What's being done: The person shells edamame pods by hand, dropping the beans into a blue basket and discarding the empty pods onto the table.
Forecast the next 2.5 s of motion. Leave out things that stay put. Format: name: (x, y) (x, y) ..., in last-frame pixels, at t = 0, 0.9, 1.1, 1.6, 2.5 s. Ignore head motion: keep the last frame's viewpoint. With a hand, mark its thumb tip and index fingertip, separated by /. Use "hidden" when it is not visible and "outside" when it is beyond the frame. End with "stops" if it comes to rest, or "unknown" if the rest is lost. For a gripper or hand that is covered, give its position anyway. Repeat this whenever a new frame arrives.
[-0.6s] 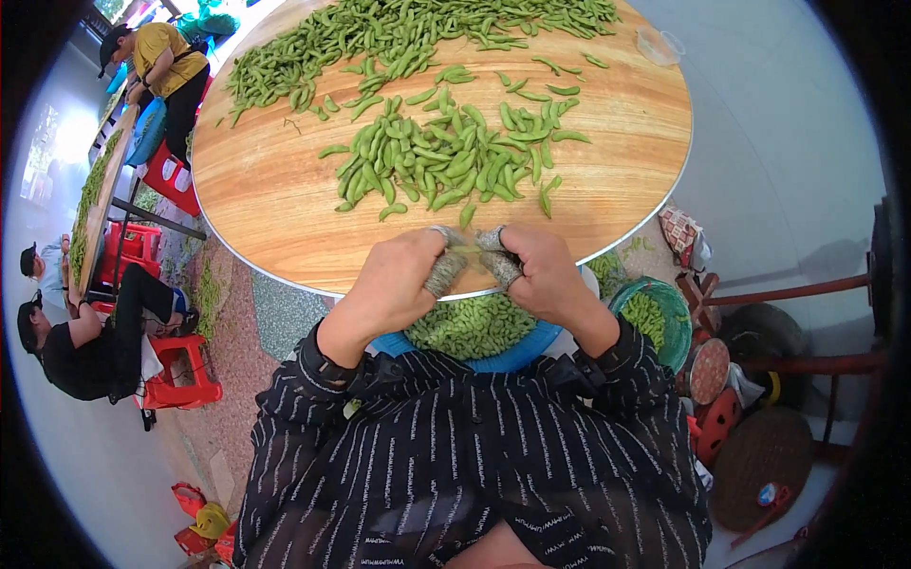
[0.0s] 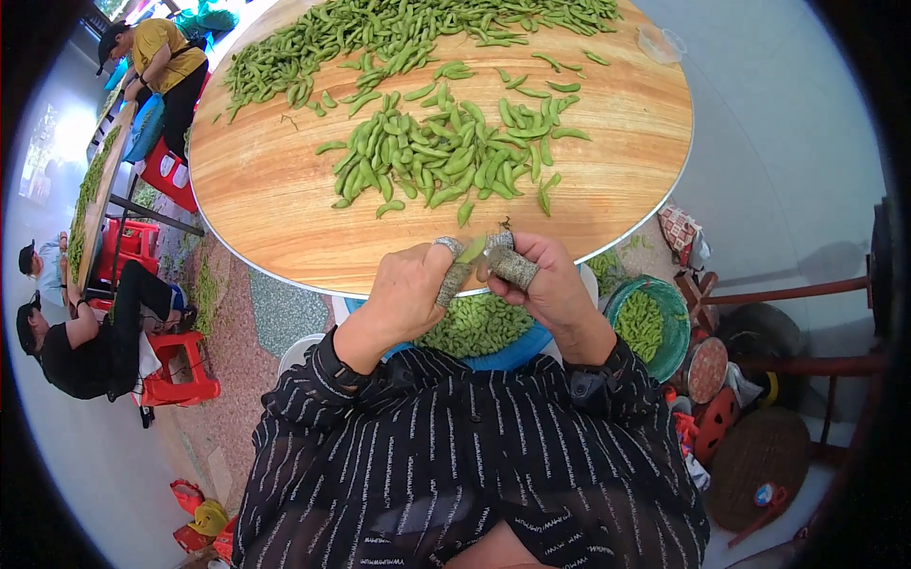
left hand: (451, 279)/(459, 244) (443, 286)/(458, 252) (440, 289)/(458, 254) (462, 263)/(471, 258) (458, 274)/(451, 255)
right hand: (494, 258)/(484, 265) (481, 262)/(479, 264) (481, 263)/(478, 263) (478, 267)/(470, 259) (472, 269)/(464, 263)

